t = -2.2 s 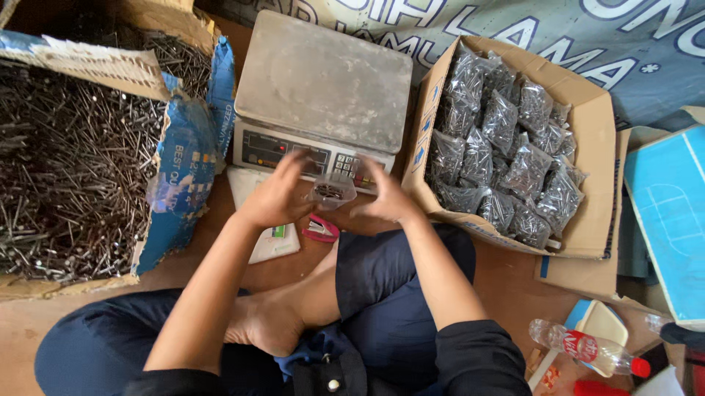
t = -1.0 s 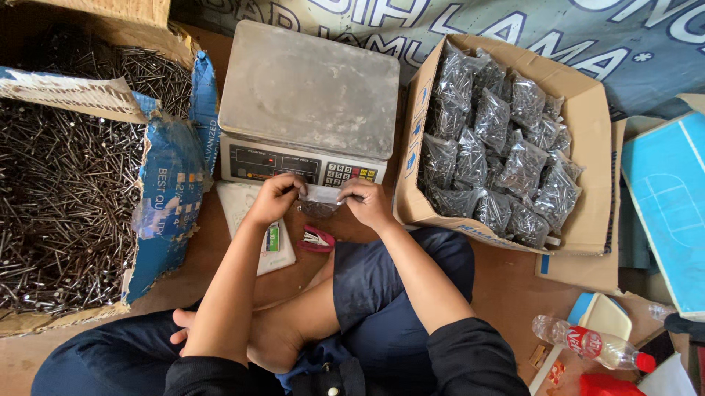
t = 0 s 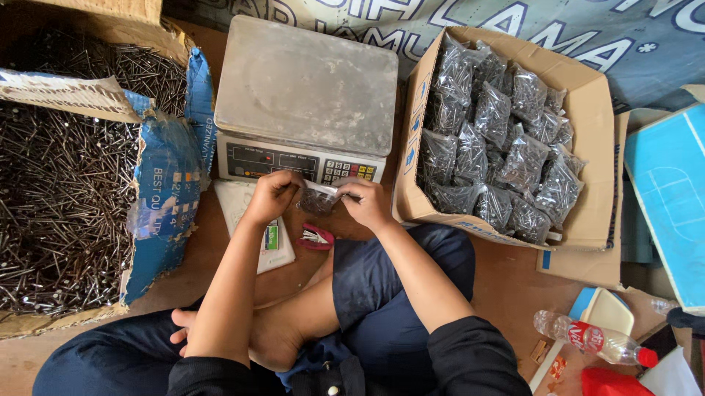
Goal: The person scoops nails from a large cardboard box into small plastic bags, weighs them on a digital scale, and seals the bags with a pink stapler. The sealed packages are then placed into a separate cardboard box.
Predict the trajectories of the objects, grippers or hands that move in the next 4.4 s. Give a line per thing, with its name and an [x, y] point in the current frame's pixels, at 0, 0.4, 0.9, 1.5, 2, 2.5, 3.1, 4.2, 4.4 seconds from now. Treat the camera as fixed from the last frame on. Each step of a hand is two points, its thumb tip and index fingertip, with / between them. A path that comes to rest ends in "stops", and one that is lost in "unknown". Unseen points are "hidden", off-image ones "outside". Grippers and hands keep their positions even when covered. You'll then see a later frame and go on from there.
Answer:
left hand: [301, 183]/[306, 186] [302, 193]/[305, 190] [301, 190]/[302, 191] [309, 194]/[310, 185] [308, 187]/[308, 183] [298, 195]/[301, 193] [303, 200]/[302, 196] [315, 198]/[315, 195] [314, 199]/[314, 196]
right hand: [340, 194]/[333, 195] [337, 199]/[333, 197] [338, 196]/[336, 196] [334, 198]/[331, 184] [333, 196]/[334, 186] [338, 201]/[333, 201] [332, 204]/[330, 198] [318, 249]/[322, 243] [320, 253]/[314, 235]

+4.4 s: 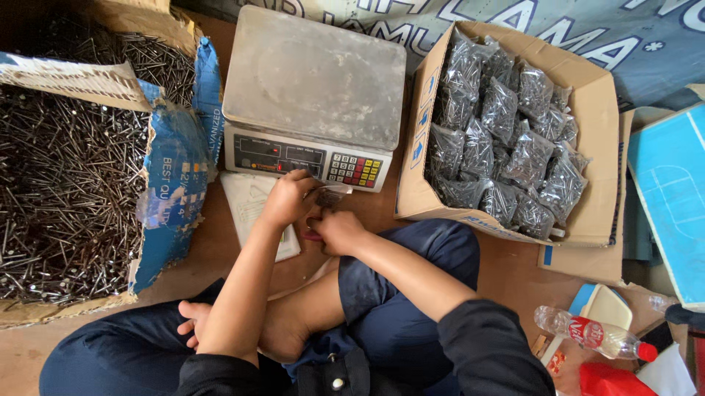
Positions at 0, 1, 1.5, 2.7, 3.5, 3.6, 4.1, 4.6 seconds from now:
pink stapler: [313, 232] [357, 196] [360, 195] [349, 212] stops
left hand: [319, 192]/[320, 189] [340, 205]/[339, 192] [338, 194]/[337, 178] [317, 202]/[316, 178] [311, 197]/[315, 180] [312, 185]/[316, 177] [303, 184]/[309, 185] [307, 187]/[311, 174]
right hand: [325, 246]/[318, 228] [351, 204]/[359, 180] [350, 205]/[358, 163] [341, 230]/[349, 192] [336, 192]/[335, 182] [335, 185]/[337, 176] [347, 188]/[340, 187] [339, 190]/[337, 176]

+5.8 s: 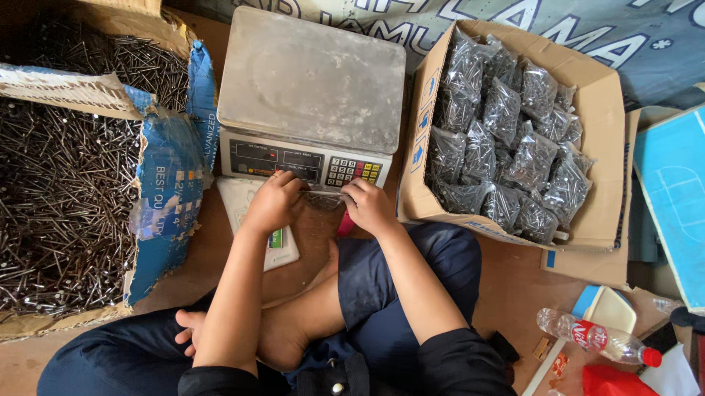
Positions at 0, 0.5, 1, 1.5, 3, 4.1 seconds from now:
pink stapler: [346, 224] [349, 214] [371, 205] [349, 201] [343, 198] [342, 196]
left hand: [306, 197]/[304, 189] [323, 193]/[323, 191] [325, 195]/[323, 192] [326, 193]/[323, 193] [332, 221]/[332, 178] [318, 197]/[314, 194]
right hand: [342, 195]/[341, 193] [339, 235]/[358, 193] [362, 216]/[374, 183] [337, 220]/[347, 186] [336, 216]/[352, 180] [331, 206]/[340, 173]

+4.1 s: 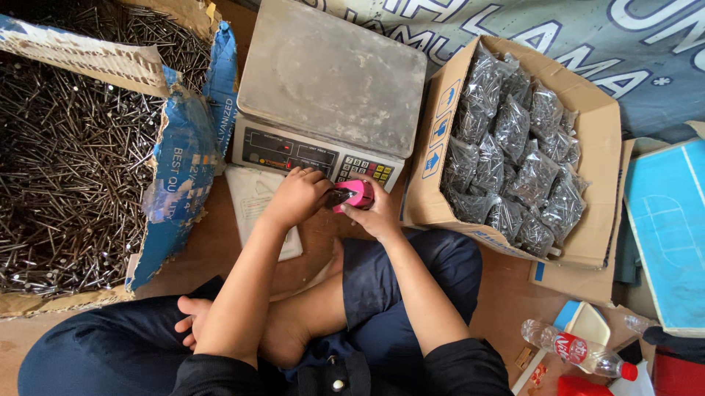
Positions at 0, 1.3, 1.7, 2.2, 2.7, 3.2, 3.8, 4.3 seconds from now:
small clear plastic bag of nails: [336, 198] [324, 192] [320, 192] [320, 195] [336, 196] [336, 196] [367, 251] [443, 272]
pink stapler: [354, 195] [348, 193] [339, 192] [342, 192] [309, 237] stops
left hand: [330, 193]/[326, 190] [319, 195]/[315, 186] [318, 196]/[315, 184] [324, 205]/[326, 185] [307, 214]/[309, 174] [329, 213]/[334, 179] [377, 249]/[368, 247] [447, 298]/[441, 268]
right hand: [343, 203]/[355, 172] [331, 206]/[342, 171] [320, 205]/[330, 177] [322, 203]/[333, 180] [312, 255]/[305, 227] [350, 196]/[353, 191] [376, 255]/[367, 248] [454, 294]/[444, 274]

